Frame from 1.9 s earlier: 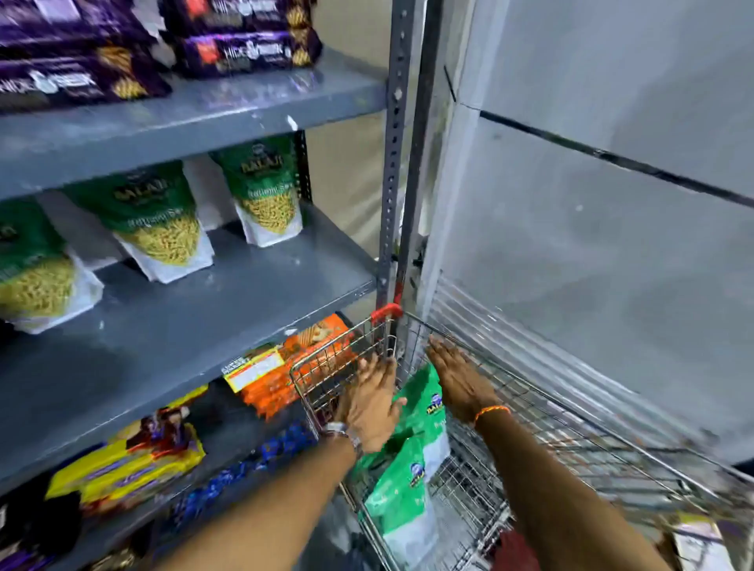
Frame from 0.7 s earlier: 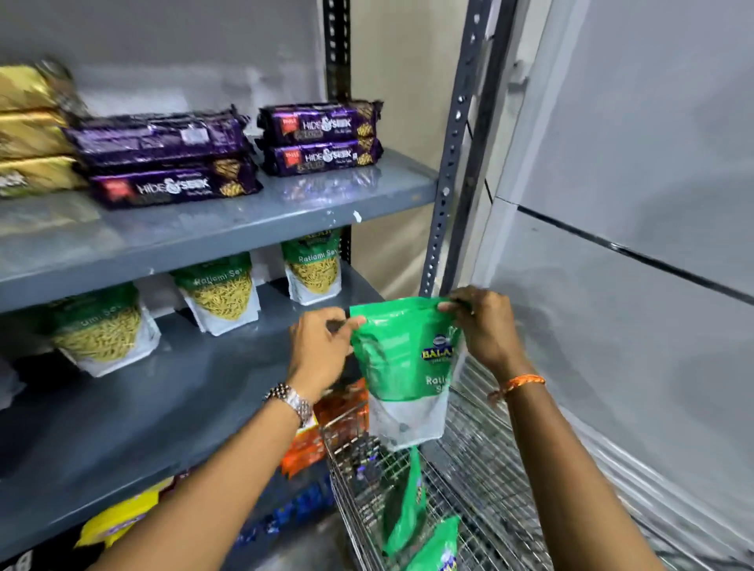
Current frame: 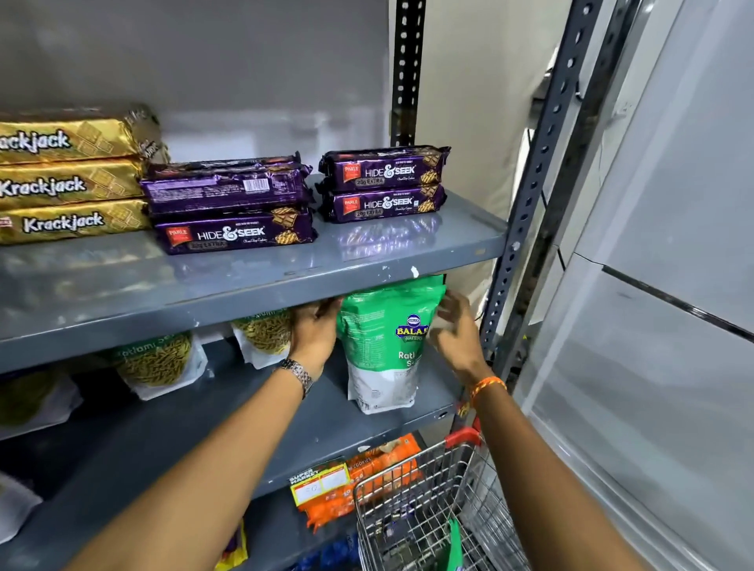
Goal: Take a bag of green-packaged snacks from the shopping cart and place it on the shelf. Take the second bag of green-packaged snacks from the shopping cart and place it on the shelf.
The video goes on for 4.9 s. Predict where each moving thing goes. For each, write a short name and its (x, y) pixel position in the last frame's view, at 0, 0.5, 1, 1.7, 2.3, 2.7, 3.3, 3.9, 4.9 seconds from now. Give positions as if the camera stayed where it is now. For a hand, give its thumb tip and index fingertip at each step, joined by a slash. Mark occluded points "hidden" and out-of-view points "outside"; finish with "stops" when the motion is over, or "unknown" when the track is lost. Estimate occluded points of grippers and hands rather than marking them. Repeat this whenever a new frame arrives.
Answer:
green Balaji Ratlami Sev bag: (452, 549) (452, 549) (449, 566) outside (448, 539) (349, 450) (266, 386) (281, 373) (285, 372)
left hand: (341, 303)/(340, 296) (367, 372)/(366, 380) (359, 348)/(386, 353) outside (408, 533)/(406, 531) (303, 416)/(294, 422) (222, 352)/(209, 340) (264, 401)/(256, 413) (252, 376)/(291, 371)
right hand: (440, 341)/(438, 303) (415, 387)/(402, 359) (401, 423)/(408, 367) (474, 537)/(445, 513) (475, 484)/(477, 479) (395, 378)/(407, 370) (313, 338)/(325, 316) (344, 416)/(312, 381) (267, 477)/(298, 409)

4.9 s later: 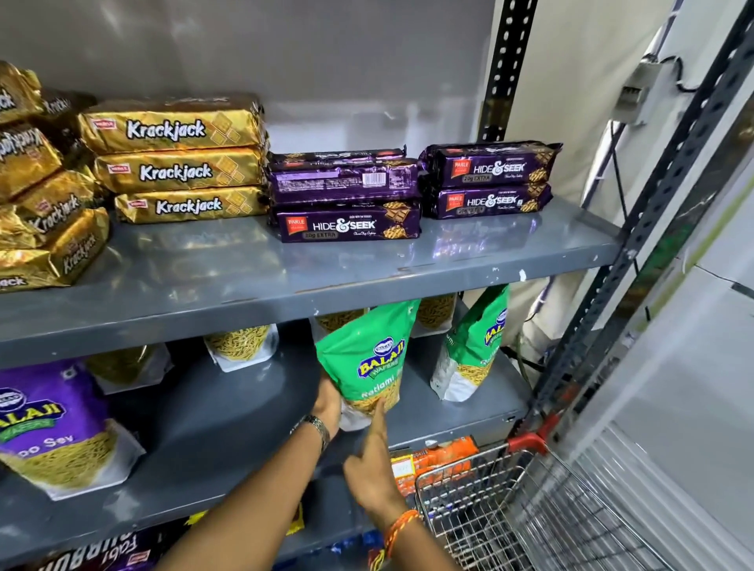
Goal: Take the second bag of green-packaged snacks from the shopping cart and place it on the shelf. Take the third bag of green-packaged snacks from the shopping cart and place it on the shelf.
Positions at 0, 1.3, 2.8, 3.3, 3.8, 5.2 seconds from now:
green Balaji Ratlami Sev bag: hidden outside (228, 396) (227, 419) (221, 400) (217, 394)
left hand: (333, 362)/(371, 363) outside/(518, 560) (200, 423)/(198, 430) (165, 435)/(186, 430) (255, 456)/(206, 426) (287, 474)/(252, 454)
right hand: (350, 463)/(376, 399) outside/(598, 570) (278, 386)/(261, 375) (279, 448)/(256, 419) (281, 481)/(272, 436) (436, 422)/(504, 390)

